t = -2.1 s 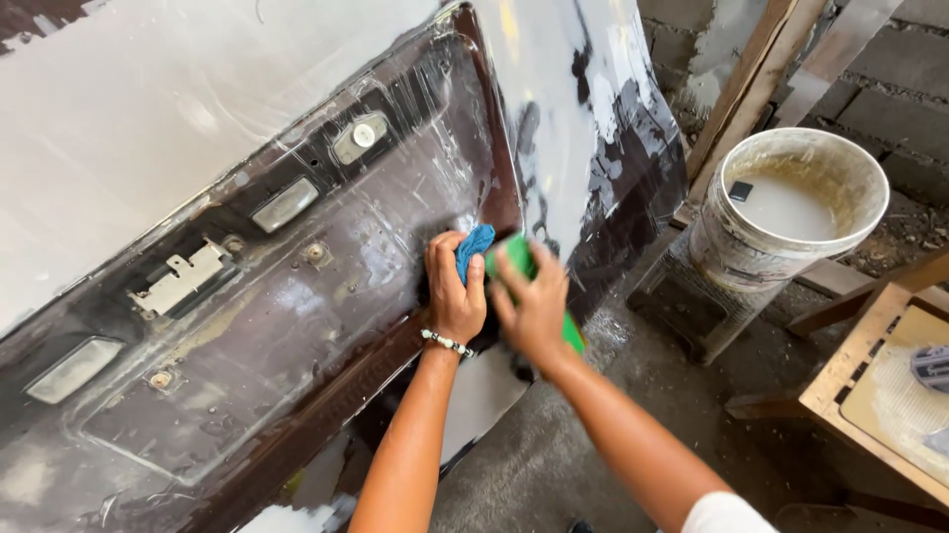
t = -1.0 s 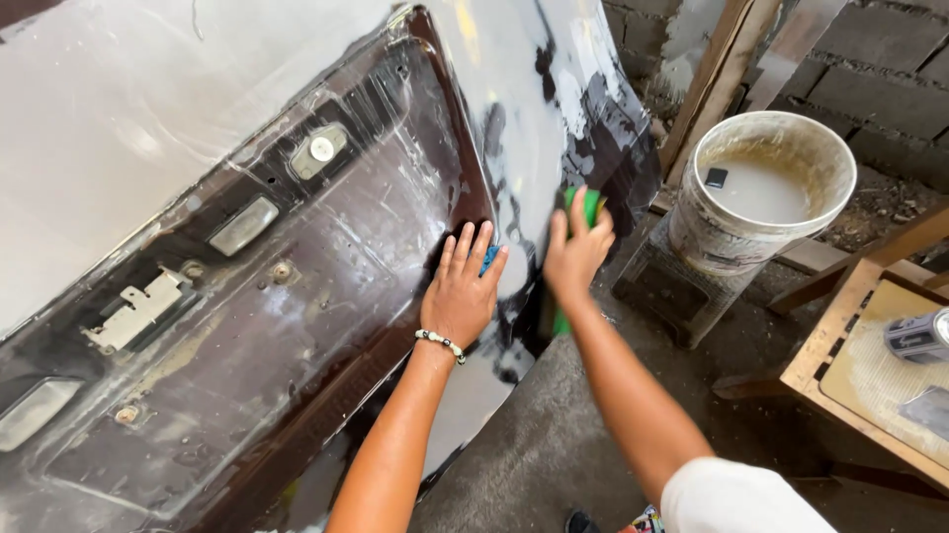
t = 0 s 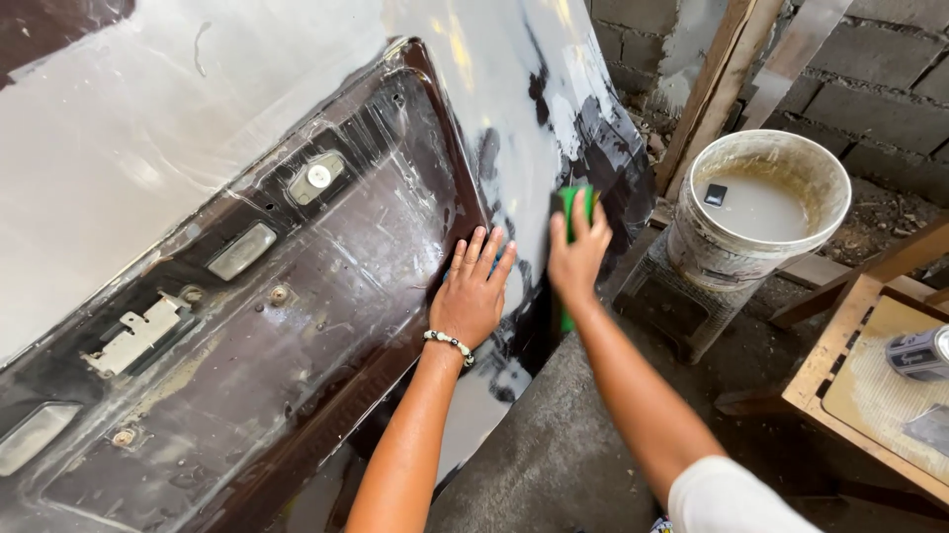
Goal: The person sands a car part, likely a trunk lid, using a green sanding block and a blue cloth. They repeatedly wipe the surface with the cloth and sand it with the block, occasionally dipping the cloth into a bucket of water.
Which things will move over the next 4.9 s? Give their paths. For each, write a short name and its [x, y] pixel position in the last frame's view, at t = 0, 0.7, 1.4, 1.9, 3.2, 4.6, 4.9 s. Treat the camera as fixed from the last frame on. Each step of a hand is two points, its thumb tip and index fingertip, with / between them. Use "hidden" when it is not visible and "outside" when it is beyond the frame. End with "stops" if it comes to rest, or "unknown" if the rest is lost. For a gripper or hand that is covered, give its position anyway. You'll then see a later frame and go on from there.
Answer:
green sanding block: [571, 255] [550, 286] [591, 203] [599, 203] [569, 227] [555, 158] [528, 223]
left hand: [502, 280]/[513, 246] [502, 276]/[511, 234] [508, 248]/[513, 207] [510, 249]/[514, 209] [504, 246]/[505, 206] [500, 234]/[494, 211] [502, 236]/[492, 212]
right hand: [553, 219]/[582, 190] [539, 243]/[555, 209] [576, 174]/[593, 151] [577, 175]/[593, 156] [551, 194]/[566, 170] [530, 136]/[541, 105] [502, 211]/[502, 176]

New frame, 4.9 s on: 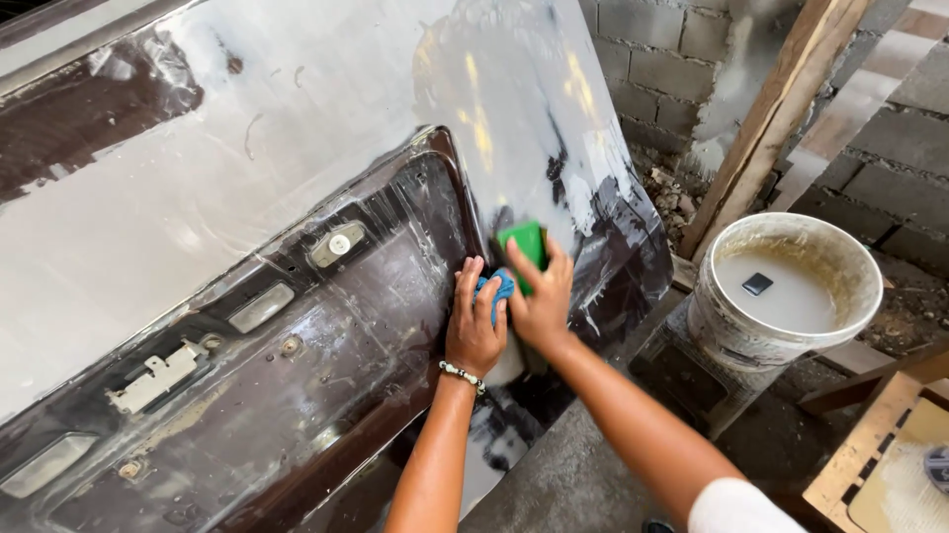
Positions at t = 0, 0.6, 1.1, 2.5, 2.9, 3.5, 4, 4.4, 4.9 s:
green sanding block: [531, 290] [551, 196] [580, 197] [557, 288] [572, 242] [576, 233] [593, 166] [605, 212] [624, 209]
blue cloth: [494, 290] [492, 291] [497, 217] hidden [562, 129] [526, 92] stops
left hand: [502, 302]/[495, 279] [497, 303]/[493, 279] [496, 234]/[503, 217] [563, 143]/[570, 119] [557, 124]/[564, 110] [527, 106]/[539, 46] [526, 109]/[535, 57] [523, 115]/[532, 60] [525, 115]/[531, 66]
right hand: [507, 275]/[510, 242] [526, 172]/[537, 141] [560, 180]/[574, 154] [546, 255]/[563, 225] [567, 198]/[586, 169] [565, 191]/[579, 162] [579, 138]/[593, 114] [592, 189]/[605, 166] [611, 183]/[627, 161]

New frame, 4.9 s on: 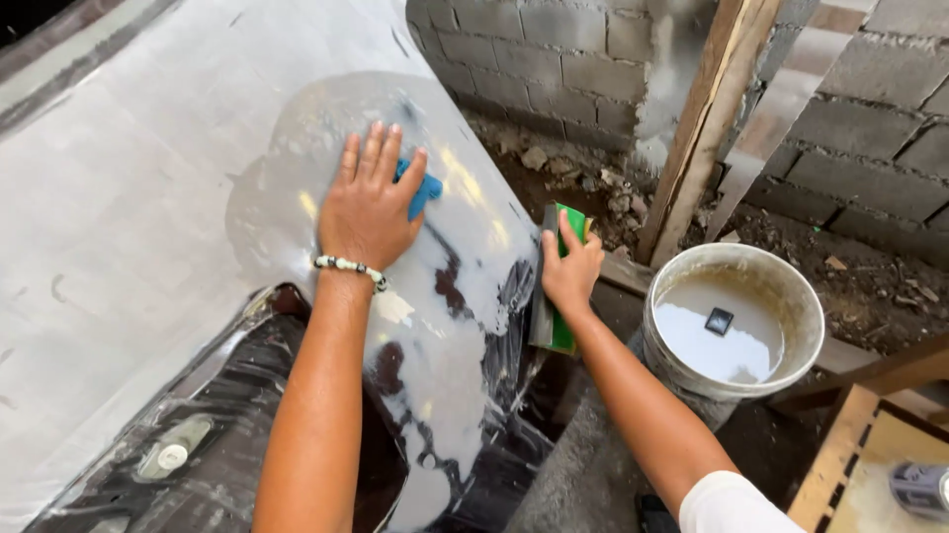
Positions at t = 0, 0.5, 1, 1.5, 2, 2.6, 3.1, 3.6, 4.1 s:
green sanding block: [559, 277] [559, 289] [548, 296] [511, 313] [476, 337] [471, 304] [467, 248] [467, 221] [469, 220]
blue cloth: [418, 188] [421, 199] [422, 200] [414, 203] [410, 203] [386, 230] [378, 232] stops
left hand: [426, 209]/[425, 157] [421, 211]/[423, 162] [421, 214]/[421, 165] [416, 218]/[416, 169] [412, 225]/[408, 173] [387, 250]/[389, 206] [384, 246]/[380, 210] stops
right hand: [542, 251]/[557, 224] [540, 257]/[555, 232] [531, 266]/[549, 241] [493, 273]/[506, 239] [455, 298]/[462, 260] [447, 287]/[452, 250] [441, 229]/[447, 194] [439, 196]/[451, 159] [440, 203]/[451, 165]

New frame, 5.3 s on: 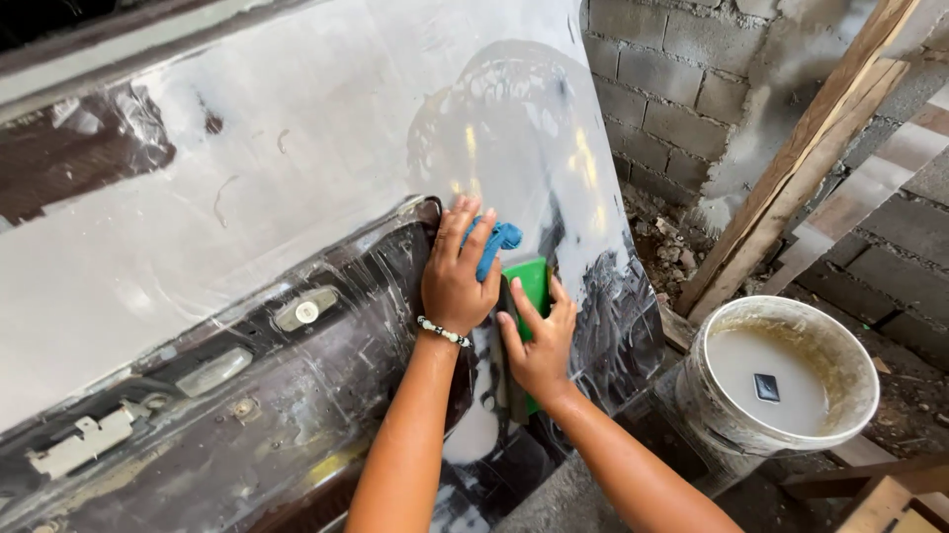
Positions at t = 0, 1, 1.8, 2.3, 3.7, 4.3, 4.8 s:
green sanding block: [528, 333] [500, 301] [500, 214] [508, 221] [524, 214] [527, 275] [543, 290]
blue cloth: [492, 243] [457, 296] [450, 297] [452, 297] [467, 296] [482, 286] [493, 166]
left hand: [496, 253]/[494, 215] [461, 298]/[457, 277] [448, 300]/[439, 277] [450, 299]/[440, 275] [467, 297]/[454, 270] [490, 290]/[480, 268] [500, 183]/[504, 159]
right hand: [509, 301]/[520, 265] [484, 276]/[478, 239] [472, 187]/[479, 148] [483, 196]/[490, 157] [496, 196]/[505, 157] [509, 241]/[514, 201] [524, 252]/[531, 217]

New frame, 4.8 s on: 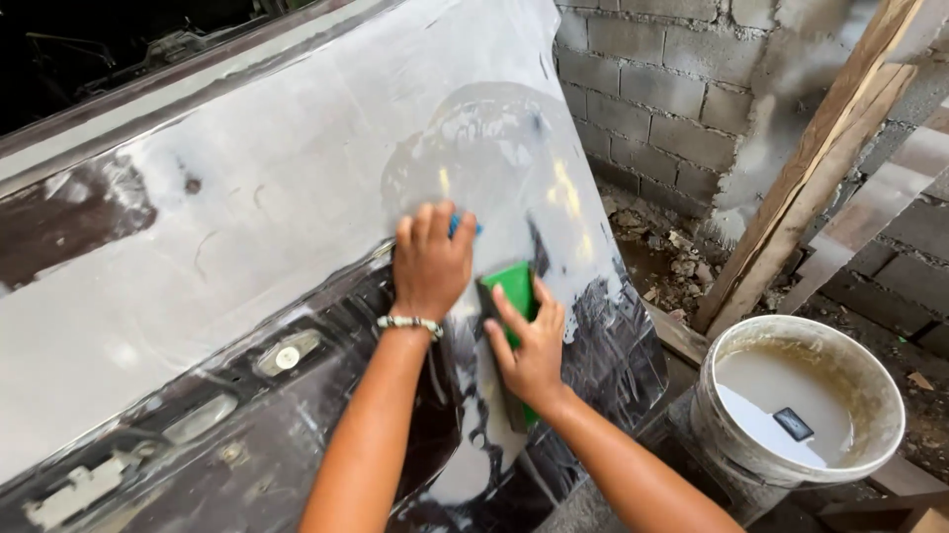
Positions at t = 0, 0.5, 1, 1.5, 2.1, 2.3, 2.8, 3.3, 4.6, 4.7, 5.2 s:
green sanding block: [515, 343] [540, 308] [554, 281] [566, 262] [594, 188] [570, 270] [551, 301] [540, 273] [529, 333] [553, 285] [571, 275]
blue cloth: [461, 225] [492, 191] [494, 190] [495, 189] [489, 188] [487, 186] [493, 189] [492, 196] hidden hidden hidden
left hand: [469, 240]/[472, 218] [490, 195]/[484, 163] [489, 194]/[485, 165] [488, 195]/[486, 167] [488, 198]/[484, 168] [486, 194]/[484, 166] [486, 198]/[485, 168] [483, 201]/[487, 158] [490, 200]/[503, 156] stops
right hand: [496, 305]/[500, 272] [518, 281]/[523, 248] [534, 244]/[539, 210] [546, 233]/[553, 201] [574, 168]/[584, 138] [557, 234]/[564, 203] [529, 278]/[531, 247] [519, 248]/[523, 216] [515, 303]/[520, 270] [537, 259]/[545, 227] [555, 252]/[567, 222]

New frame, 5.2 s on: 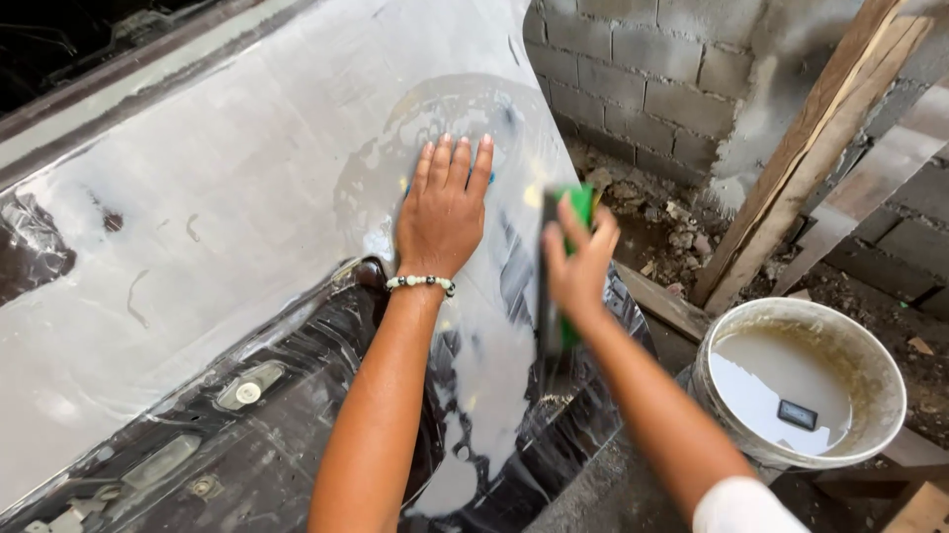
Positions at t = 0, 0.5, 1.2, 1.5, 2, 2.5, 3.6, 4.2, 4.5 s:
green sanding block: [564, 268] [578, 260] [547, 359] [597, 288] [601, 307] [611, 282] [601, 330] [608, 326] [609, 336]
blue cloth: hidden [489, 185] [490, 187] [493, 191] [497, 197] [492, 200] hidden [376, 200] hidden
left hand: [474, 191]/[483, 138] [477, 193]/[485, 144] [480, 193]/[484, 147] [480, 198]/[488, 153] [483, 201]/[490, 158] [477, 211]/[482, 172] [559, 112]/[566, 94] [402, 209]/[393, 173] [479, 151]/[495, 108]
right hand: [546, 244]/[557, 211] [560, 233]/[575, 201] [536, 312]/[547, 279] [584, 257]/[601, 231] [587, 278]/[604, 253] [596, 255]/[613, 230] [576, 311]/[585, 276] [583, 308]/[591, 276] [584, 312]/[594, 281]

